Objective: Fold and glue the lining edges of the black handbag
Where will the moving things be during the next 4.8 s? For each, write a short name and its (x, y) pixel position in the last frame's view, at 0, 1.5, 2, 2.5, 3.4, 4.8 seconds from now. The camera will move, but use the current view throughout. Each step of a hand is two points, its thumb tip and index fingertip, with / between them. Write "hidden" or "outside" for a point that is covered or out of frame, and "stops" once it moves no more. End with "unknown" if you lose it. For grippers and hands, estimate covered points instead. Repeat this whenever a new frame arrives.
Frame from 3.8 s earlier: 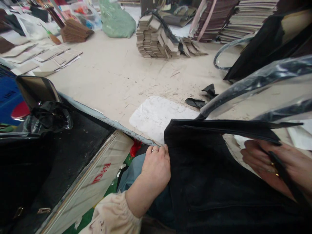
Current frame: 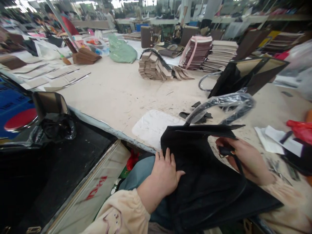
black handbag with wrapped handles: (207, 179) (202, 168) (194, 154) (215, 154) (194, 151) (202, 217)
left hand: (184, 171)/(173, 153) (175, 131)/(171, 129) (145, 129)/(149, 122) unknown
right hand: (226, 137)/(220, 143) (219, 135)/(208, 133) (233, 149)/(218, 131) (247, 130)/(230, 104) (207, 113)/(201, 100) (190, 153)/(185, 149)

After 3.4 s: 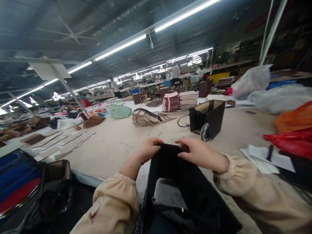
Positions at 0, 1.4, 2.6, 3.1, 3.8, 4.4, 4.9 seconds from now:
black handbag with wrapped handles: (183, 195) outside outside outside outside outside outside
left hand: (161, 149)/(164, 145) (149, 212)/(151, 199) (144, 217)/(149, 202) (146, 213)/(151, 202) (150, 210)/(154, 201) stops
right hand: (180, 154)/(175, 144) (171, 200)/(167, 196) (158, 197)/(160, 199) (161, 196)/(164, 197) (161, 198)/(165, 198) (166, 197)/(165, 197) (162, 196)/(166, 197)

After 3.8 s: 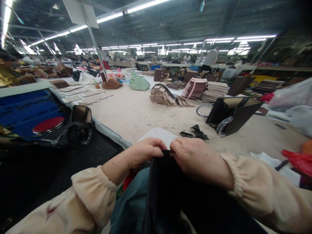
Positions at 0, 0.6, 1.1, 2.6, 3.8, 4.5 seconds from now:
black handbag with wrapped handles: (188, 201) (188, 200) (187, 200) (189, 196) (188, 196) (185, 195)
left hand: (164, 156)/(167, 153) (163, 156)/(166, 154) (163, 156)/(166, 153) (170, 155)/(163, 159) (170, 152)/(163, 159) (168, 158)/(166, 154)
right hand: (174, 153)/(176, 155) (178, 154)/(177, 154) (175, 153)/(178, 155) (172, 157)/(174, 158) (173, 154)/(169, 158) (177, 157)/(177, 156)

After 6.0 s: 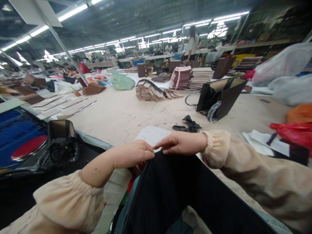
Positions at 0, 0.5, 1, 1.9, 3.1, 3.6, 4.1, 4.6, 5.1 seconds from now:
black handbag with wrapped handles: (180, 198) (180, 197) (183, 194) (185, 193) (154, 192) (165, 178) (202, 168) (197, 163) (197, 162)
left hand: (153, 157)/(146, 163) (153, 156)/(147, 163) (162, 155)/(153, 158) (163, 155)/(153, 157) unknown
right hand: (165, 155)/(155, 152) (162, 154)/(166, 154) (167, 149)/(168, 151) (170, 153)/(172, 154) (185, 176)/(169, 171) (188, 162)/(170, 143) (219, 141)/(198, 122) (213, 141)/(204, 121) (194, 127)/(191, 127)

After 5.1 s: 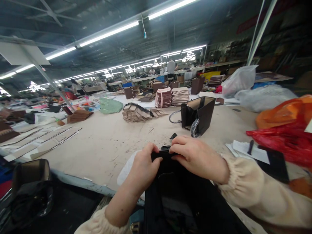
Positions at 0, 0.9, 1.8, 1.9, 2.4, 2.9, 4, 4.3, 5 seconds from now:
black handbag with wrapped handles: (183, 198) (182, 199) (183, 200) (183, 200) (188, 200) (197, 199) (196, 202) stops
left hand: (159, 158)/(158, 154) (159, 158)/(160, 153) (156, 155)/(160, 154) (155, 155)/(160, 154) (164, 160)/(170, 150) (172, 159)/(174, 157) (172, 154)/(171, 159) (174, 154)/(172, 160) (170, 158)/(174, 153)
right hand: (175, 154)/(172, 155) (172, 152)/(173, 155) (166, 153)/(169, 157) (168, 153)/(168, 159) (179, 156)/(177, 151) (244, 179)/(243, 172) (185, 157)/(176, 151) (188, 155)/(175, 151) (190, 153)/(175, 150)

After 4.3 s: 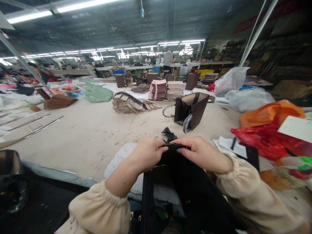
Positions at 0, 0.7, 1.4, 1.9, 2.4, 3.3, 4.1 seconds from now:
black handbag with wrapped handles: (183, 195) (183, 196) (186, 197) (185, 198) (188, 195) (190, 195) (195, 192)
left hand: (167, 148)/(164, 155) (162, 152)/(166, 147) (161, 151)/(169, 150) (161, 150)/(168, 148) (164, 150)/(170, 149) (167, 148)/(170, 150) (169, 150)/(171, 152)
right hand: (181, 150)/(168, 145) (183, 148)/(168, 145) (179, 150)/(170, 149) (168, 147)/(169, 151) (174, 148)/(174, 152) (172, 147)/(172, 150) (182, 150)/(178, 152)

